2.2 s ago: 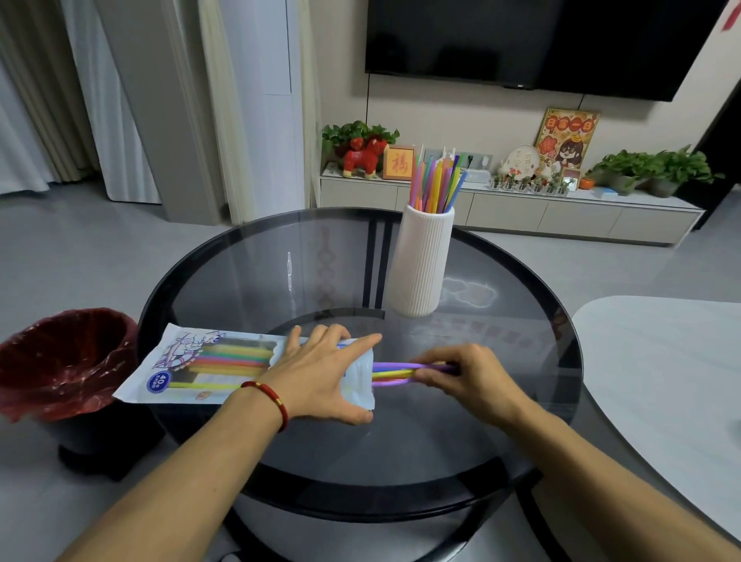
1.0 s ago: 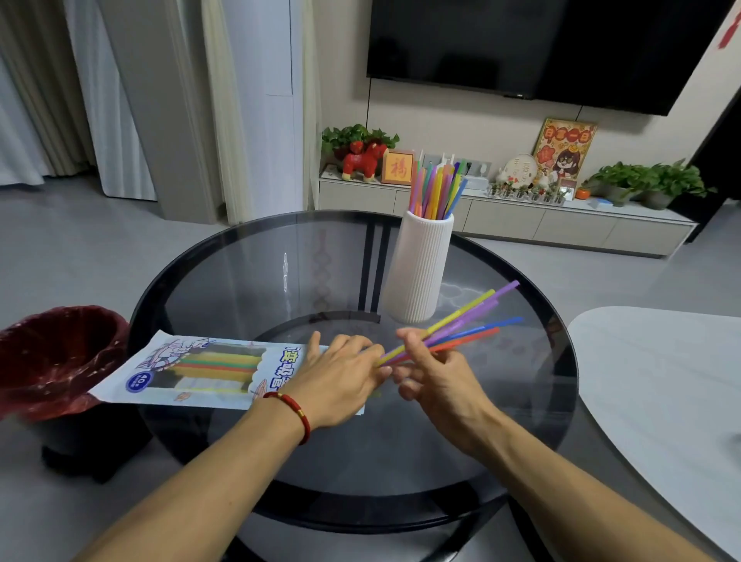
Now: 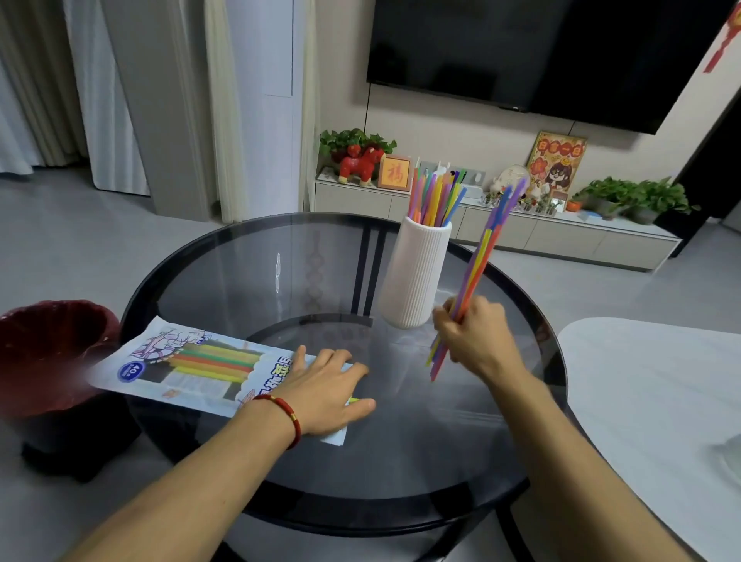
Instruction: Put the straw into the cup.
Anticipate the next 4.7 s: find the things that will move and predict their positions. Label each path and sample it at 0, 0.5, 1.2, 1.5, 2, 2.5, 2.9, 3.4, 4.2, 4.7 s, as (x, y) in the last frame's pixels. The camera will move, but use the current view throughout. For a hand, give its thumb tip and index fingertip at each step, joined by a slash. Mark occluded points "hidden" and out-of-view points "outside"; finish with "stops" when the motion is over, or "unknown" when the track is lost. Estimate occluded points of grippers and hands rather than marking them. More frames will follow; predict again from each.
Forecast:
plastic straw wrapper: (226, 374) (222, 375) (245, 376) (245, 376) (245, 376) (245, 376) (245, 376) (247, 377) (273, 291) (267, 356)
bunch of purple, yellow, red and blue straws: (476, 276) (473, 308) (566, 168) (486, 122) (467, 136) (446, 172) (437, 198) hidden hidden hidden
bunch of green, blue, yellow and red straws: hidden hidden hidden hidden hidden hidden hidden hidden (274, 313) (368, 375)
left hand: (371, 397)/(365, 368) (370, 398)/(365, 369) (394, 385)/(384, 356) (388, 383)/(381, 355) (383, 382)/(378, 356) (380, 381)/(378, 355) (381, 382)/(378, 355) (338, 446)/(355, 341) (327, 362)/(397, 301) (327, 400)/(369, 315)
right hand: (441, 307)/(447, 330) (427, 342)/(428, 361) (456, 201)/(446, 219) (437, 180)/(430, 205) (428, 186)/(440, 195) (417, 148)/(441, 171) (430, 133)/(460, 86) (432, 160)/(443, 134) (386, 366)/(362, 375) (400, 358)/(397, 362)

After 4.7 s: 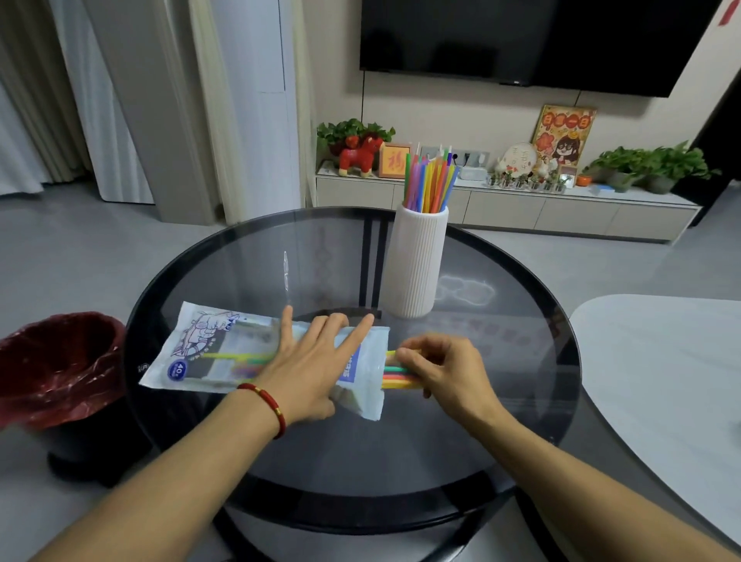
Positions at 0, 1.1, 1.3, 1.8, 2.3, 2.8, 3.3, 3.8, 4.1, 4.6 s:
plastic straw wrapper: (270, 357) (230, 365) (234, 365) (229, 373) (231, 375) (241, 371) stops
bunch of green, blue, yellow and red straws: (370, 371) (397, 352) (398, 346) (499, 297) (461, 275) (544, 153) (447, 120) (414, 179) (414, 179) hidden
left hand: (331, 398)/(368, 309) (386, 363)/(371, 354) (388, 355)/(375, 356) (387, 385)/(380, 367) (387, 387)/(383, 374) (394, 363)/(392, 347) (384, 369)/(387, 349) (380, 368)/(386, 349) (379, 366)/(383, 343) (366, 374)/(364, 344)
right hand: (403, 351)/(400, 356) (477, 299)/(473, 313) (503, 285)/(460, 306) (485, 277)/(472, 296) (442, 285)/(445, 310) (497, 162)/(479, 186) (429, 162)/(442, 178) (432, 126)/(477, 26) (427, 146)/(429, 121) (421, 153)/(424, 154)

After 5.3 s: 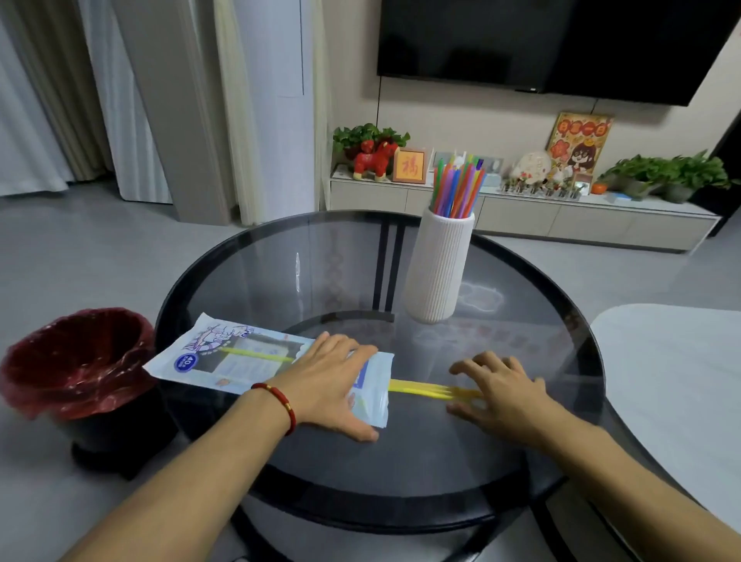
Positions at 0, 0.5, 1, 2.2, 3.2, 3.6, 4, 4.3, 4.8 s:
plastic straw wrapper: (274, 366) (277, 327) (292, 286) (264, 359) stops
bunch of yellow and orange straws: (396, 387) (335, 340) (348, 335) (546, 309) (528, 271) (499, 272) (481, 303) (508, 302) (541, 107)
left hand: (375, 435)/(377, 347) (361, 393)/(397, 325) (360, 370)/(427, 309) (488, 331)/(506, 311) (394, 358)/(407, 332) (435, 360)/(429, 368) (401, 349)/(418, 342) (381, 342)/(391, 331) (381, 352)/(389, 338)
right hand: (445, 405)/(448, 371) (409, 379)/(414, 380) (403, 378)/(396, 353) (496, 310)/(490, 329) (500, 281)/(484, 301) (467, 284)/(468, 302) (444, 321)/(451, 338) (460, 318)/(459, 336) (486, 149)/(474, 181)

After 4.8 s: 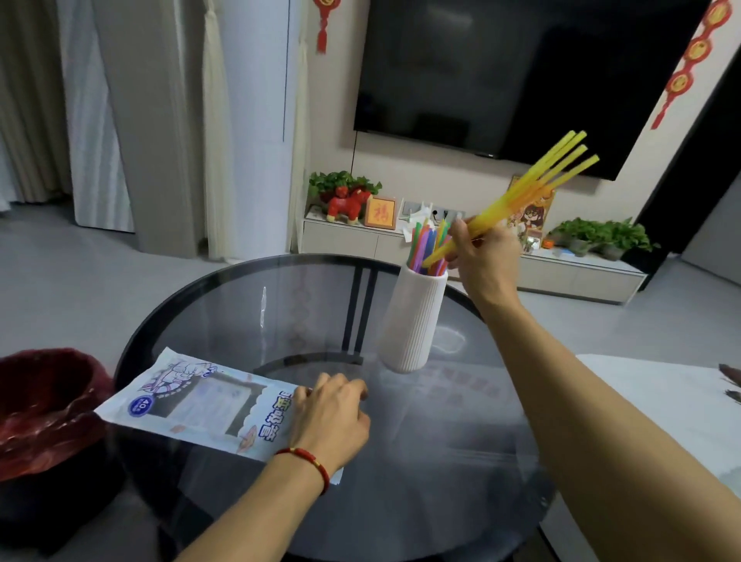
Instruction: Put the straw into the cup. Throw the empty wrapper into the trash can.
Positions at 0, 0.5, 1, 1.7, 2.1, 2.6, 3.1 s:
plastic straw wrapper: (228, 411) (228, 411) (236, 409) (237, 441) (252, 419) (112, 359) (58, 400)
bunch of yellow and orange straws: (509, 202) (437, 221) hidden hidden hidden hidden hidden
left hand: (358, 404)/(366, 389) (355, 400)/(364, 381) (359, 445)/(350, 384) (347, 448)/(337, 355) (340, 460)/(333, 359) (23, 434)/(7, 416) outside
right hand: (459, 219)/(448, 245) (419, 217)/(438, 231) (415, 233)/(425, 213) (362, 380)/(373, 405) (368, 394)/(360, 410) (147, 390)/(135, 391) (8, 420)/(12, 425)

